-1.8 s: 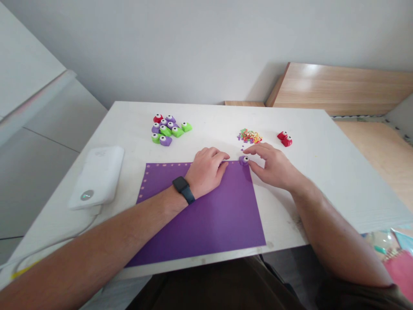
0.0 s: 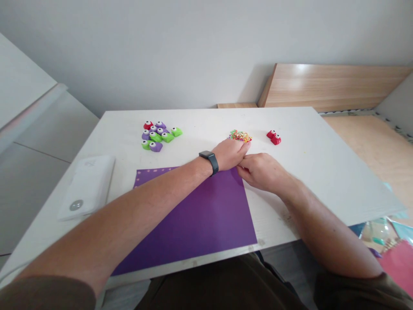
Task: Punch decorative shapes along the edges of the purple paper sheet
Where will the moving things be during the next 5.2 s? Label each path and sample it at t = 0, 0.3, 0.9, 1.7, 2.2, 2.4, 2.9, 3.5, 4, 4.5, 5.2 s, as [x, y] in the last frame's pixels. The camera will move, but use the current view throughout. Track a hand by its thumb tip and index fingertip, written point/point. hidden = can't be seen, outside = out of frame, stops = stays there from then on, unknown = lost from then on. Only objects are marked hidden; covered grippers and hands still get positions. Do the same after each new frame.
left hand: [253, 144]/[244, 158] [251, 148]/[244, 157] [248, 153]/[244, 156] [224, 158]/[221, 158] [219, 170]/[217, 162] [219, 169]/[217, 163] unknown
right hand: [240, 167]/[243, 172] [240, 168]/[243, 174] [240, 169]/[243, 176] [238, 166]/[233, 163] [236, 165]/[233, 160] [237, 164]/[235, 161] stops

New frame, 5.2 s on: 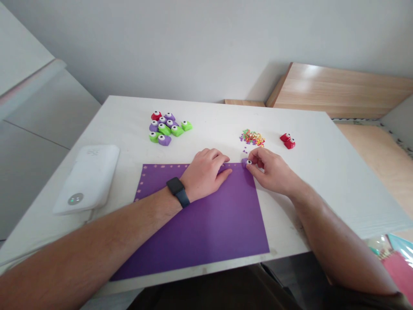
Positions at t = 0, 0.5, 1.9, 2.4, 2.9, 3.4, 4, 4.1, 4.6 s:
small purple craft punch: [247, 163] [247, 163] [253, 154] [263, 149] [261, 148] [262, 149] [266, 148] [266, 148] [262, 151]
left hand: [230, 171]/[230, 163] [230, 171]/[230, 163] [231, 171]/[230, 165] [232, 174]/[227, 171] [232, 175]/[228, 172] [232, 173]/[231, 167] stops
right hand: [250, 166]/[251, 163] [250, 164]/[250, 164] [254, 157]/[253, 151] [259, 149]/[261, 143] [262, 144]/[259, 149] [258, 148]/[256, 144] [262, 144]/[260, 142] stops

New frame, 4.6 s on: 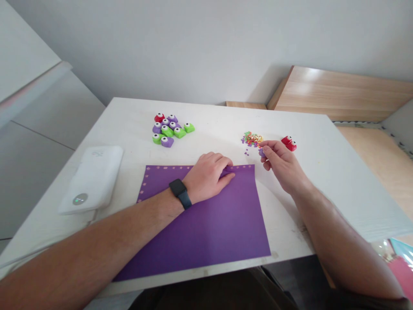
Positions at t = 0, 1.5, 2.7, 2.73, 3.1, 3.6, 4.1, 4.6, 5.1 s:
left hand: [234, 175]/[232, 169] [234, 175]/[232, 169] [232, 173]/[232, 169] [232, 173]/[232, 169] [231, 171]/[232, 169] [231, 170]/[231, 170] [231, 168]/[231, 169] stops
right hand: [264, 147]/[259, 146] [260, 150]/[257, 149] [260, 150]/[257, 149] [260, 150]/[257, 149] [260, 150]/[257, 149] [260, 150]/[257, 149] [259, 151]/[256, 149] [259, 152]/[258, 148] [261, 155]/[258, 146]

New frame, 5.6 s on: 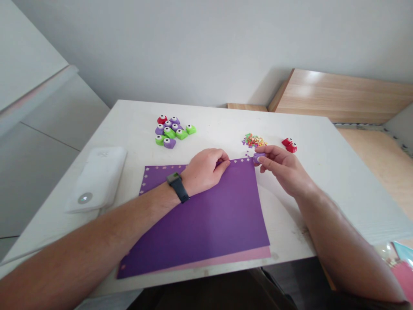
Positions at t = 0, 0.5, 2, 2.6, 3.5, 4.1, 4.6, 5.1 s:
small purple craft punch: [259, 158] [259, 158] [252, 164] stops
right hand: [259, 159]/[256, 152] [259, 160]/[256, 152] [250, 170]/[247, 161] [249, 171]/[247, 163] [248, 171]/[247, 165] [246, 174]/[246, 170] [247, 174]/[246, 170] [247, 173]/[245, 165]

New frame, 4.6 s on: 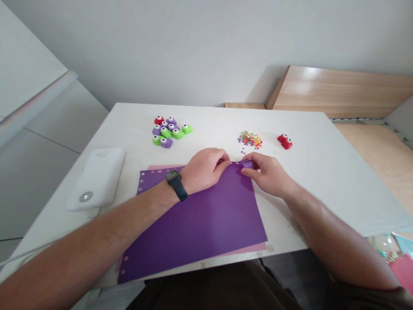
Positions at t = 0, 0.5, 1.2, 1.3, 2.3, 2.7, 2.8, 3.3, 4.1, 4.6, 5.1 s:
small purple craft punch: [247, 165] [246, 163] [253, 158] [252, 158] [251, 159] [253, 158] [253, 158] [252, 158] [257, 150] stops
right hand: [242, 170]/[242, 167] [242, 169]/[241, 162] [248, 161]/[246, 155] [249, 161]/[247, 155] [246, 163]/[246, 156] [247, 162]/[246, 156] [247, 163]/[246, 156] [248, 163]/[246, 156] [253, 152]/[251, 145] [253, 155]/[252, 144] [253, 152]/[256, 143]

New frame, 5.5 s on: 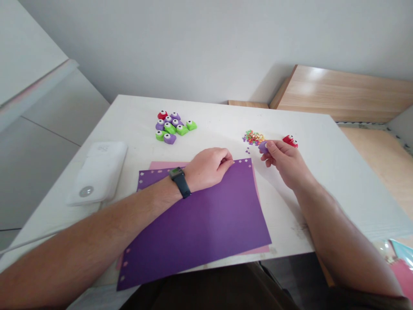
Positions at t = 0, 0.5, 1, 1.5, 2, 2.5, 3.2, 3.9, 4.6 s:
small purple craft punch: [264, 148] [265, 148] [263, 148] [261, 152] [263, 151] [260, 151] [254, 161] stops
right hand: [268, 143]/[262, 148] [271, 139]/[262, 149] [266, 143]/[262, 147] [261, 150]/[261, 149] [269, 142]/[262, 152] [260, 152]/[258, 150] [253, 163]/[249, 158] [253, 165]/[250, 159] [253, 167]/[250, 159]

